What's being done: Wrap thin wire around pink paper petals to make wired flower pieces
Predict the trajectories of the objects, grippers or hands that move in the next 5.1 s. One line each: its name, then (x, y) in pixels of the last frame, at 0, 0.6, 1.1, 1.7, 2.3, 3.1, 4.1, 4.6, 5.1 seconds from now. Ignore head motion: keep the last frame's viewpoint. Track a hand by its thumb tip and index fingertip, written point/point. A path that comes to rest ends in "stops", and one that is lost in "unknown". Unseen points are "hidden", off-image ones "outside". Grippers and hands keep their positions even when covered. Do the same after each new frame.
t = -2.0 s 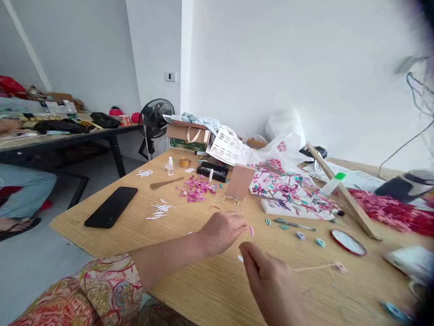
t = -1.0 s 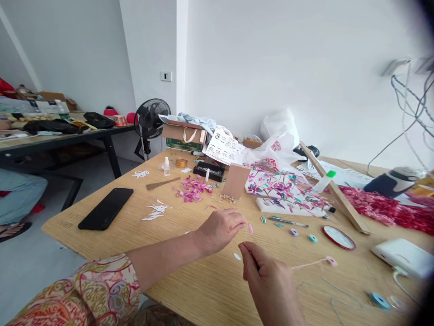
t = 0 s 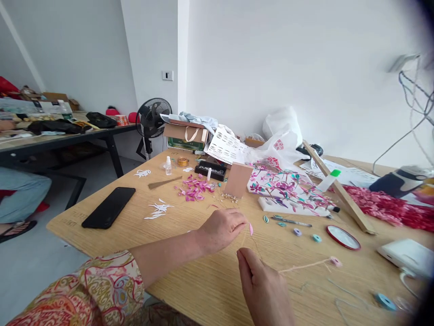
pink paper petal on thin wire: (251, 229) (253, 238) (257, 260) (251, 237) (250, 230) (250, 229) (249, 217) (255, 214) (253, 215)
thin pale pink wrapping thread: (302, 266) (308, 260) (265, 242) (306, 269) (308, 261) (315, 252) stops
left hand: (246, 224)/(250, 232) (246, 230)/(252, 236) (248, 250)/(254, 260) (245, 230)/(249, 238) (247, 229)/(249, 234) (245, 223)/(248, 232) (252, 219)/(248, 222) (259, 214)/(252, 218) (255, 214)/(253, 218)
right hand: (241, 256)/(238, 267) (250, 237)/(247, 249) (271, 242)/(272, 255) (245, 264)/(243, 276) (246, 235)/(245, 246) (270, 233)/(267, 233) (254, 218)/(249, 223) (260, 212)/(253, 217) (257, 214)/(252, 220)

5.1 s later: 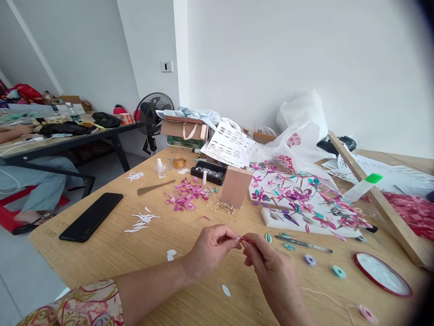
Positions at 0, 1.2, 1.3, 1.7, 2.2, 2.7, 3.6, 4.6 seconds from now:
pink paper petal on thin wire: (241, 239) (241, 242) (240, 241) (234, 225) (243, 223) (250, 243) (250, 227) (248, 223)
thin pale pink wrapping thread: (322, 295) (322, 295) (322, 295) (322, 295) (319, 284) (278, 251) (335, 291) (328, 289)
left hand: (243, 240)/(242, 243) (241, 244)/(243, 249) (241, 243)/(242, 247) (232, 225)/(231, 228) (240, 225)/(239, 228) (246, 237)/(246, 244) (246, 221)/(247, 226) (243, 218)/(244, 221)
right hand: (246, 239)/(241, 245) (246, 241)/(241, 250) (245, 241)/(240, 246) (236, 237)/(233, 228) (243, 240)/(236, 244) (251, 223)/(252, 238) (247, 221)/(249, 235) (244, 237)/(241, 248)

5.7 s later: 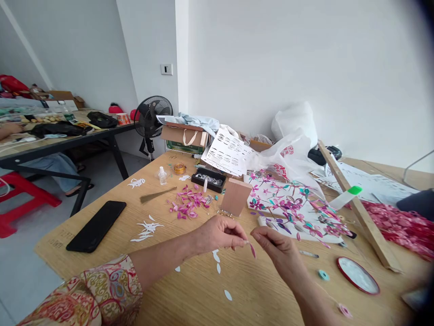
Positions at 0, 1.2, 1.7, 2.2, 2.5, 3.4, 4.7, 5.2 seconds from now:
pink paper petal on thin wire: (253, 251) (245, 240) (246, 232) (253, 254) (247, 240) (247, 251) (245, 238) (244, 236)
thin pale pink wrapping thread: (325, 293) (249, 239) (305, 287) (324, 297) (309, 292) (327, 297) (323, 298) (304, 289)
left hand: (249, 243)/(247, 245) (240, 235)/(244, 240) (242, 229)/(241, 229) (249, 247)/(249, 248) (243, 235)/(245, 240) (243, 244)/(247, 251) (243, 238)/(246, 242) (239, 231)/(239, 233)
right hand: (255, 234)/(253, 244) (253, 247)/(249, 252) (241, 245)/(236, 251) (251, 235)/(250, 244) (243, 257)/(237, 261) (254, 239)/(250, 245) (249, 248)/(245, 255) (239, 249)/(236, 256)

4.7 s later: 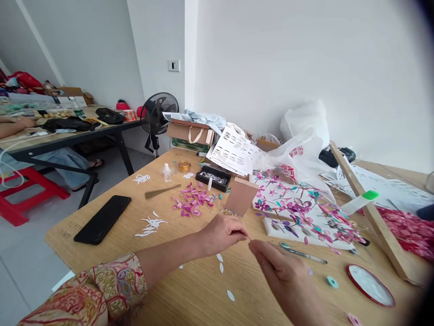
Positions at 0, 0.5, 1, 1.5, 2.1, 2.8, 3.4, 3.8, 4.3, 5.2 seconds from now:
pink paper petal on thin wire: (250, 239) (249, 237) (257, 255) (249, 246) (246, 239) (248, 242) (248, 238) (256, 258) (246, 234) (243, 223)
thin pale pink wrapping thread: (336, 307) (313, 295) (337, 306) (332, 306) (311, 293) (316, 295) (312, 292) (334, 303) (310, 291) (260, 244)
left hand: (248, 239)/(251, 243) (244, 231)/(244, 233) (252, 246)/(252, 250) (247, 244)/(249, 249) (241, 233)/(244, 236) (243, 234)/(246, 238) (242, 231)/(243, 233) (251, 248)/(252, 251) (239, 229)/(246, 229) (237, 219)/(242, 220)
right hand: (255, 249)/(249, 256) (244, 249)/(240, 256) (255, 233)/(254, 243) (253, 256)/(254, 271) (241, 255)/(240, 268) (245, 257)/(241, 266) (243, 250)/(239, 259) (256, 233)/(254, 242) (239, 246)/(235, 253) (276, 251)/(276, 240)

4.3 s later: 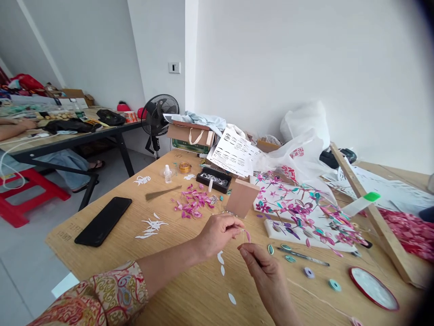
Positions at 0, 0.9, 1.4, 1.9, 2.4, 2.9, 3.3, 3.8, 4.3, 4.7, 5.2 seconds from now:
pink paper petal on thin wire: (248, 236) (244, 225) (245, 224) (247, 224) (248, 224) (247, 230) (253, 233) (260, 238) (269, 239) (266, 238) (262, 240)
thin pale pink wrapping thread: (313, 295) (261, 246) (254, 235) (317, 291) (319, 290) (312, 283) (318, 287) (324, 294) (330, 295) (329, 293) (326, 290)
left hand: (240, 232)/(247, 232) (238, 221)/(243, 223) (240, 219)/(247, 222) (246, 226)/(252, 227) (246, 224)/(251, 226) (247, 227)/(252, 228) (249, 232)/(257, 231) (249, 238)/(256, 236) (239, 243)/(245, 246) (250, 228)/(254, 228) (263, 239)/(264, 242)
right hand: (241, 249)/(236, 256) (278, 254)/(278, 242) (250, 238)/(252, 232) (255, 229)/(250, 234) (257, 231)/(253, 231) (248, 234)/(249, 234) (253, 235)/(253, 235) (263, 236)/(265, 241) (273, 239)/(274, 244) (270, 239)/(270, 244) (266, 240)/(266, 244)

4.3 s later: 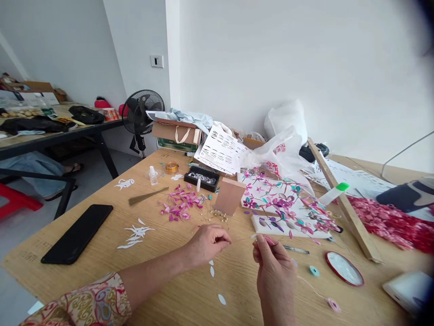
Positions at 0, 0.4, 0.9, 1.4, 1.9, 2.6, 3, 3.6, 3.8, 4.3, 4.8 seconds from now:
pink paper petal on thin wire: (255, 236) (253, 236) (248, 239) (247, 239) (245, 239) (244, 231) (244, 261) (241, 239) (238, 265) (244, 239) (252, 258)
thin pale pink wrapping thread: (311, 286) (309, 284) (307, 282) (305, 282) (304, 282) (301, 282) (323, 299) (305, 292) (323, 302) (306, 294) (318, 300)
left hand: (227, 242)/(232, 246) (236, 228)/(240, 228) (249, 238)/(250, 240) (248, 238)/(251, 239) (247, 237)/(249, 240) (237, 231)/(240, 234) (237, 252)/(242, 256) (234, 235)/(237, 238) (233, 257)/(238, 265) (237, 235)/(237, 239) (244, 251)/(241, 249)
right hand: (259, 236)/(260, 241) (256, 237)/(256, 242) (252, 237)/(253, 241) (251, 239)/(251, 244) (250, 238)/(251, 243) (238, 241)/(236, 245) (251, 246)/(247, 256) (239, 255)/(234, 261) (249, 254)/(248, 264) (240, 257)/(233, 260) (249, 245)/(247, 254)

